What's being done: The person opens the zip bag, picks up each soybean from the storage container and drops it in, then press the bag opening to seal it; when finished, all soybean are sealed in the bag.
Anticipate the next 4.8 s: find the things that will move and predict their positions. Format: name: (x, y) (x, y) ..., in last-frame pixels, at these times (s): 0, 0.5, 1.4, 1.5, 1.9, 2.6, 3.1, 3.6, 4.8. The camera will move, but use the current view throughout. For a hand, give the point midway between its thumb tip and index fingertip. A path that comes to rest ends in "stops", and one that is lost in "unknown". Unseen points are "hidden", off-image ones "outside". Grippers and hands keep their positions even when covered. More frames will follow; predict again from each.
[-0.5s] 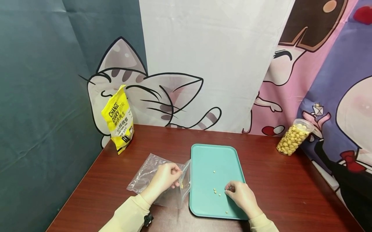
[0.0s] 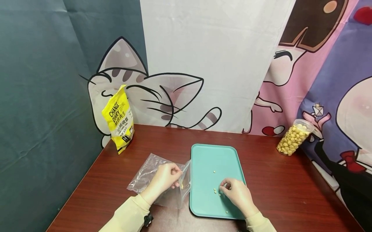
soybean: (220, 188) (204, 182) (189, 181) (189, 181) hidden hidden hidden hidden hidden
right hand: (220, 189) (205, 184) (188, 182) (189, 182) (191, 182) (209, 186) (217, 195) stops

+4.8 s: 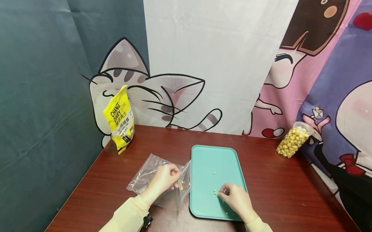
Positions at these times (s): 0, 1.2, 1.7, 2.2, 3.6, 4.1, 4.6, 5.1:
soybean: (219, 193) (187, 184) hidden hidden hidden hidden hidden hidden
soybean: (215, 193) hidden hidden hidden (214, 193) (214, 191) (202, 182) (188, 181)
right hand: (219, 196) (187, 185) (191, 185) (204, 188) (214, 196) (214, 194) (202, 184) (189, 183)

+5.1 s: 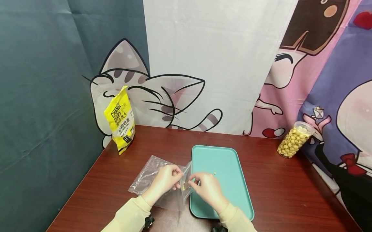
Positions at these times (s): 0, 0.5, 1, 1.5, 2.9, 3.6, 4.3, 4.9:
soybean: hidden hidden hidden (214, 190) (205, 184) (189, 183) hidden hidden
right hand: (189, 183) (192, 183) (201, 182) (215, 193) (205, 187) (189, 185) (195, 184) (212, 190)

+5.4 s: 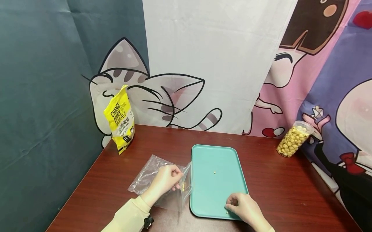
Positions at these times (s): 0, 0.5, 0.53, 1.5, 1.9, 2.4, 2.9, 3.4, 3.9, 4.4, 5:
soybean: (227, 212) (226, 212) (226, 212) (228, 213) (229, 212) (230, 213) (225, 206) (200, 187) (185, 184) hidden hidden
right hand: (226, 209) (228, 215) (228, 215) (229, 217) (230, 216) (232, 216) (226, 209) (200, 190) (186, 185) (203, 175) (216, 174)

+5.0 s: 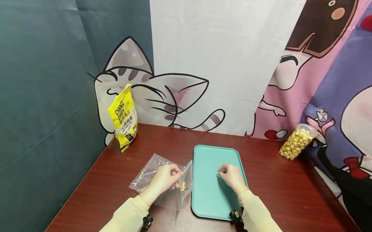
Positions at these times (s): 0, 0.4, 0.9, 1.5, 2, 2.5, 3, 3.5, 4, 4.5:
clear zip bag: (161, 181) (161, 181) (162, 181) (162, 181) (163, 182) (163, 182) (163, 182) (165, 180) (169, 179) (171, 177)
soybean: (216, 173) (216, 173) (217, 174) (207, 174) (197, 178) (191, 180) hidden hidden hidden hidden
right hand: (218, 174) (216, 175) (217, 176) (206, 176) (197, 180) (191, 182) (195, 178) (201, 167) (194, 176) (192, 179)

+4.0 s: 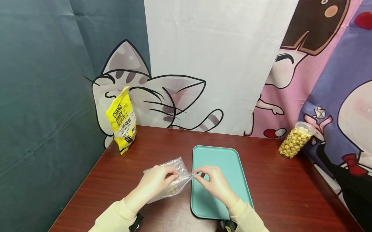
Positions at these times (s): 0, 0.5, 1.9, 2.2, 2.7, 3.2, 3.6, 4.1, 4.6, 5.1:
clear zip bag: (167, 180) (169, 177) (167, 184) (167, 184) (169, 184) (170, 184) (170, 184) (172, 185) stops
left hand: (178, 177) (175, 175) (184, 179) (184, 179) (183, 182) (183, 182) (182, 183) (177, 184) (174, 184) (171, 183)
right hand: (192, 176) (190, 179) (186, 180) (187, 180) (187, 183) (190, 184) (190, 184) (193, 183) (196, 182) (198, 182)

